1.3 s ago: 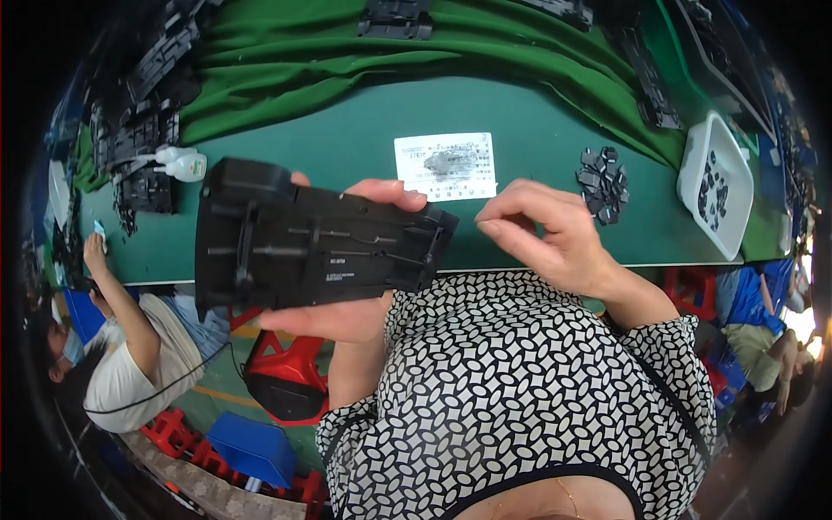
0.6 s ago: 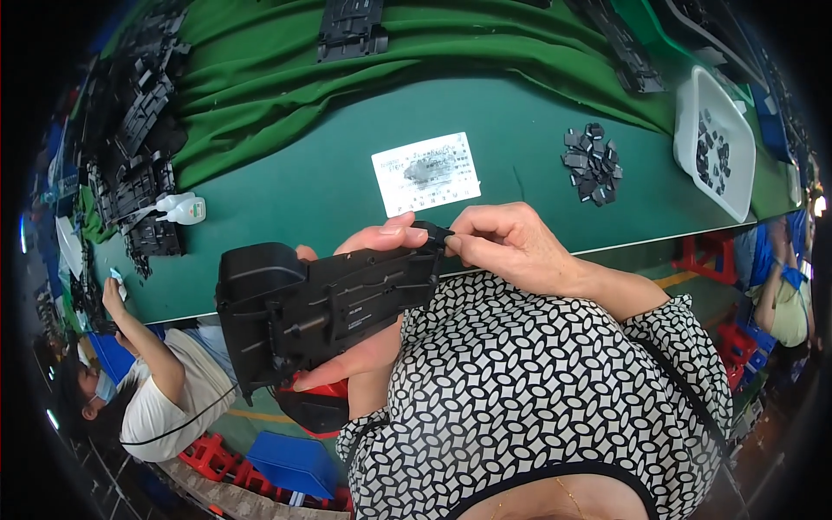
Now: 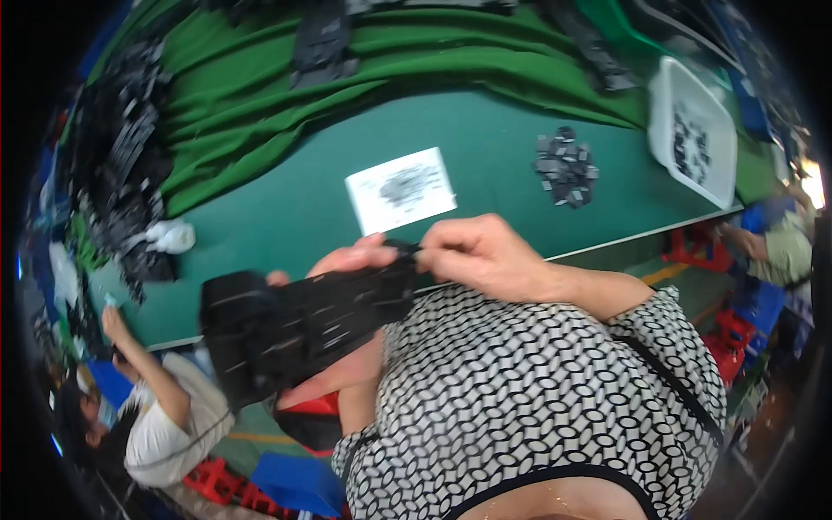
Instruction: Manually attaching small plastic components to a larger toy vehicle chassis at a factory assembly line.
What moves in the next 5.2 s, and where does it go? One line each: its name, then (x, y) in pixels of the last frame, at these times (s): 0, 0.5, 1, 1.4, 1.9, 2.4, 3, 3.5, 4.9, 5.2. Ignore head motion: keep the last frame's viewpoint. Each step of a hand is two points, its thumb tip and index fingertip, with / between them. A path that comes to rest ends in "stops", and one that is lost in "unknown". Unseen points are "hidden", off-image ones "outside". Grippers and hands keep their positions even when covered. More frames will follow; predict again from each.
black toy vehicle chassis: (312, 325) (284, 267) (289, 264) (293, 262) (290, 254) (288, 252) (287, 252) (288, 251) (299, 230) (307, 230)
small black plastic piece: hidden hidden (552, 133) (526, 150) (428, 181) (386, 197) (405, 194) (395, 193) (393, 306) (395, 303)
left hand: (277, 413)/(257, 268) (219, 318)/(229, 226) unknown
right hand: (427, 262)/(429, 272) (582, 139)/(581, 132) (567, 142)/(563, 128) (543, 148)/(531, 142) (448, 179)/(438, 171) (423, 200)/(403, 191) (420, 189)/(420, 180) (420, 192)/(420, 185) (437, 292)/(408, 296) (435, 288)/(405, 291)

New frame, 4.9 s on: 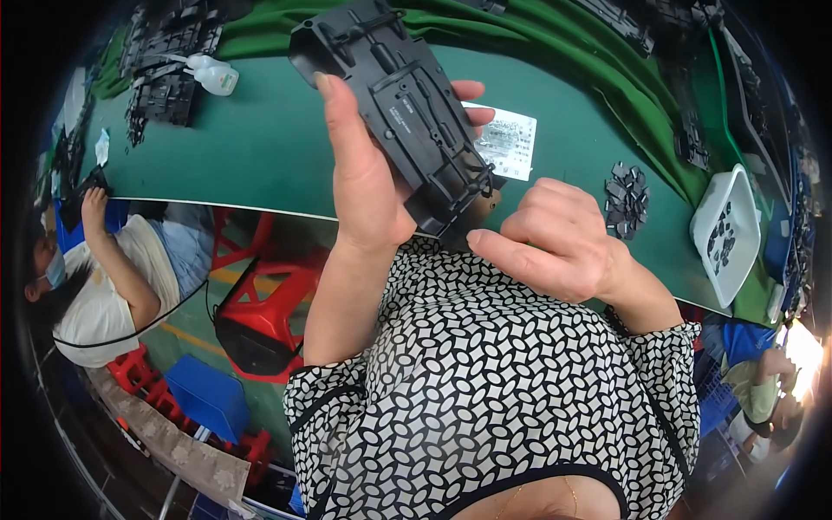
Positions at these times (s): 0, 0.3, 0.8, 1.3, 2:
small black plastic piece: (458, 240) (458, 239) (458, 238) (455, 235) (447, 221)
left hand: (308, 87)/(439, 66) (324, 81)/(455, 72) (329, 76)/(458, 72) (328, 78)/(459, 68) (310, 155)/(424, 48)
right hand: (504, 248)/(486, 236) (500, 245)/(481, 232) (498, 247)/(478, 232) (496, 244)/(482, 231) (469, 227)/(467, 244)

